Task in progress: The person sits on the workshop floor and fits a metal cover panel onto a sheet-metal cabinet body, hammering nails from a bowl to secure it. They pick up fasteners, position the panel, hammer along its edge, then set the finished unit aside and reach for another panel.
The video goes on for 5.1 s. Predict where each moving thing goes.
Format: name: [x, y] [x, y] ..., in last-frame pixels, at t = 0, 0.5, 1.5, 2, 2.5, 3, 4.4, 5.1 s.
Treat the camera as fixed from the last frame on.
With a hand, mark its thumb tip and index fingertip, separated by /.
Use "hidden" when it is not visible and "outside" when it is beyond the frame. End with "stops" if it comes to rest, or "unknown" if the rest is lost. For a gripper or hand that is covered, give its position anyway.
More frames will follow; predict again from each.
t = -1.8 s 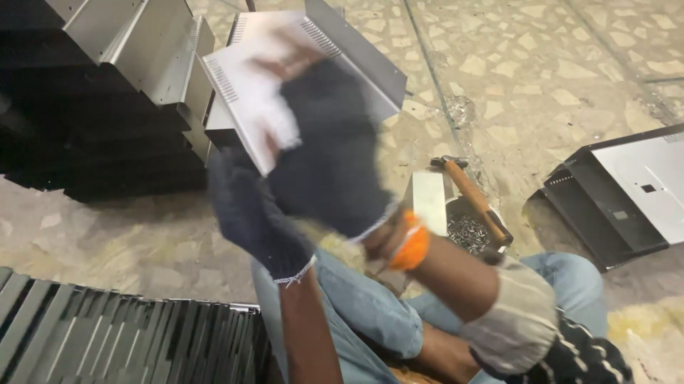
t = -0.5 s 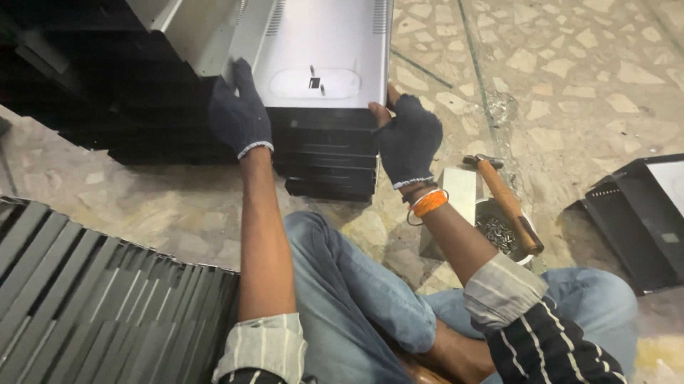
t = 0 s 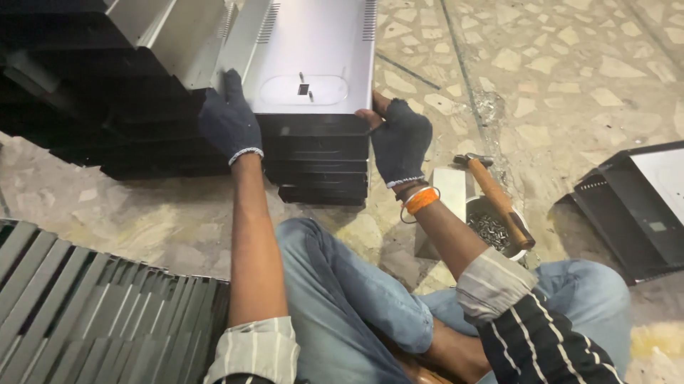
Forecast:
vented metal cover panel: [312, 51] [309, 67] stops
small metal fastener: hidden hidden hidden hidden hidden [458, 210] [432, 218] [432, 218]
left hand: [230, 70]/[225, 89] [302, 154]/[287, 150] [409, 221]/[414, 204] stops
right hand: [358, 110]/[369, 88] [425, 137]/[432, 134] [464, 241]/[477, 221] [467, 229]/[474, 232] [475, 230]/[472, 220] [465, 208]/[470, 206] [449, 196]/[449, 183] [452, 201]/[455, 197]

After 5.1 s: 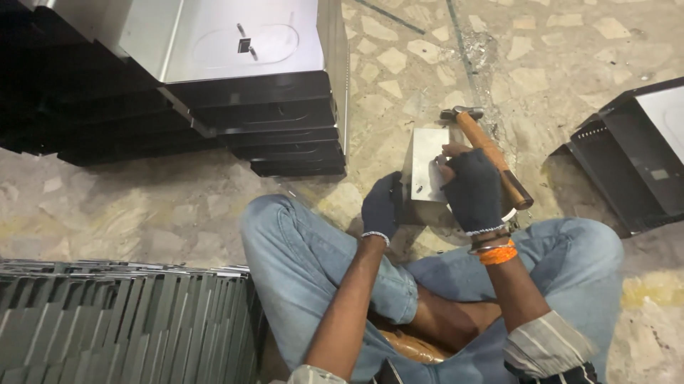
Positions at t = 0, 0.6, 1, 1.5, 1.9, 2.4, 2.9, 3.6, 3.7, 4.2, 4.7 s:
vented metal cover panel: [665, 119] [665, 119] outside outside outside outside [465, 78] [433, 111] stops
small metal fastener: [434, 162] [447, 160] [457, 158] [457, 158] [457, 158] [457, 158] hidden hidden hidden hidden hidden
left hand: [399, 185]/[397, 174] [452, 156]/[453, 145] [610, 209]/[616, 195] [617, 196]/[615, 188] [643, 187]/[650, 179] [593, 225]/[624, 199] [390, 128]/[392, 106] [376, 160]/[374, 134] stops
right hand: [442, 170]/[446, 165] [569, 166]/[587, 151] outside outside/[680, 201] outside outside/[634, 196] [544, 136]/[553, 121] [475, 188]/[498, 158] stops

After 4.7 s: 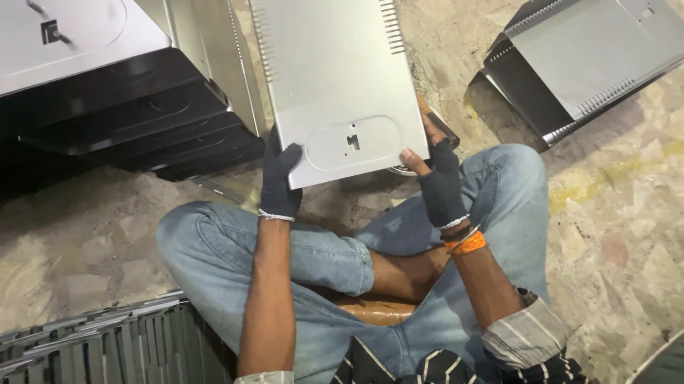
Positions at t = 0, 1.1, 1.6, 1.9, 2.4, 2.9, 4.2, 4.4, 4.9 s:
vented metal cover panel: [339, 83] [342, 81] [348, 84] [351, 83] stops
wooden-handled hammer: [442, 128] [442, 128] [442, 128] [442, 128] [442, 128] [442, 128] [442, 128] [438, 116] [457, 52]
left hand: [298, 149]/[289, 118] [298, 141]/[291, 110] [305, 144]/[298, 115] [305, 142]/[301, 116] [303, 141]/[298, 112] [303, 140]/[298, 113] [306, 138]/[300, 112] [307, 139]/[304, 112] [309, 138]/[306, 112]
right hand: [405, 153]/[420, 116] [404, 148]/[419, 110] [412, 155]/[426, 120] [413, 151]/[427, 117] [409, 150]/[422, 108] [411, 149]/[425, 113] [450, 117]/[453, 110] [441, 109]/[453, 94] [448, 110]/[456, 99]

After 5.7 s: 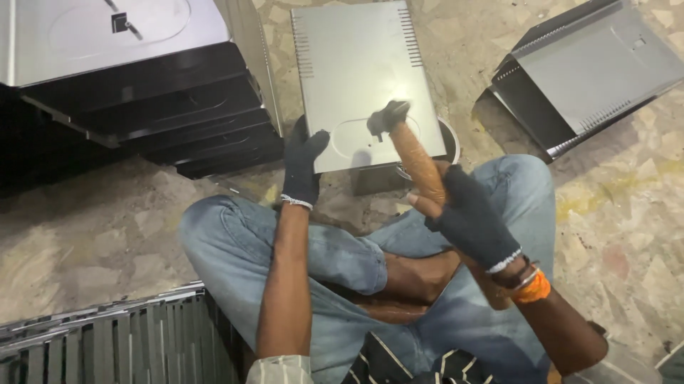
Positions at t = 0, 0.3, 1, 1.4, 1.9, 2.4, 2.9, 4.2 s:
wooden-handled hammer: [427, 181] [459, 120] [619, 75] [430, 174] [446, 157] [438, 166] [600, 78] [441, 101]
right hand: [407, 198]/[420, 171] [422, 173]/[436, 157] [450, 148]/[464, 127] [427, 184]/[438, 170] [428, 174]/[450, 163] [437, 153]/[457, 136] [459, 153]/[482, 141] [438, 91]/[435, 100]

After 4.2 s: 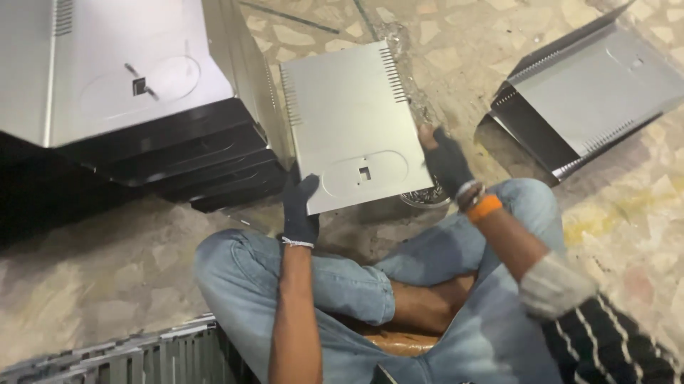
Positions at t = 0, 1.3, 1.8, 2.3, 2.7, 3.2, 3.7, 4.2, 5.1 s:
vented metal cover panel: [353, 126] [78, 27] [83, 45] [85, 50] [93, 60] stops
wooden-handled hammer: [427, 139] [403, 140] stops
stack of metal cover panels: [192, 151] [192, 151] [192, 151] [192, 151] [192, 151] [196, 154] [182, 146] [147, 134] [130, 127]
left hand: [314, 179]/[307, 155] outside [67, 114]/[43, 92] [73, 109]/[69, 99] [92, 156]/[97, 155] [221, 182]/[231, 172] [209, 176]/[216, 167] [220, 193]/[213, 195] [316, 198]/[308, 173]
right hand: [422, 132]/[421, 138] [136, 43]/outside [180, 135]/[156, 59] [207, 113]/[157, 37] [228, 115]/[248, 70] [253, 184]/[269, 170] [250, 178]/[261, 161] [232, 157]/[230, 145] [387, 169]/[378, 149]

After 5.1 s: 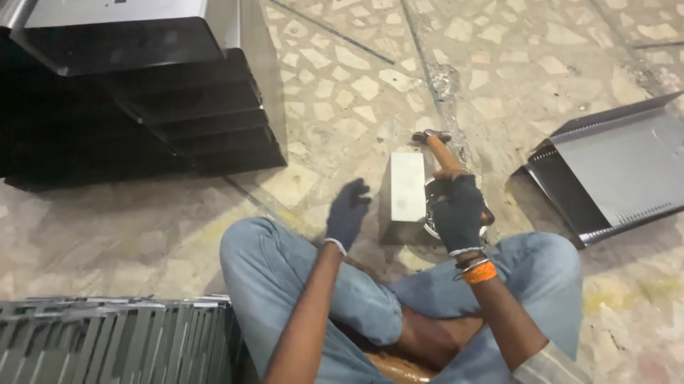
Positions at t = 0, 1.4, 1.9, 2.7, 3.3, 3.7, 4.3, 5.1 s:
vented metal cover panel: [625, 165] [625, 165] [625, 165] [625, 165] [625, 165] [625, 165] [675, 176] [569, 189]
left hand: [364, 206]/[362, 181] [420, 224]/[388, 177] [419, 222]/[392, 177] [424, 225]/[397, 180] [428, 227]/[403, 183] [381, 218]/[389, 184] [546, 221]/[547, 204] [523, 220]/[529, 213]
right hand: [444, 193]/[440, 173] [432, 208]/[435, 206] [424, 202]/[422, 195] [424, 195]/[435, 193] [425, 185]/[423, 172] [484, 182]/[489, 178] [641, 223]/outside outside

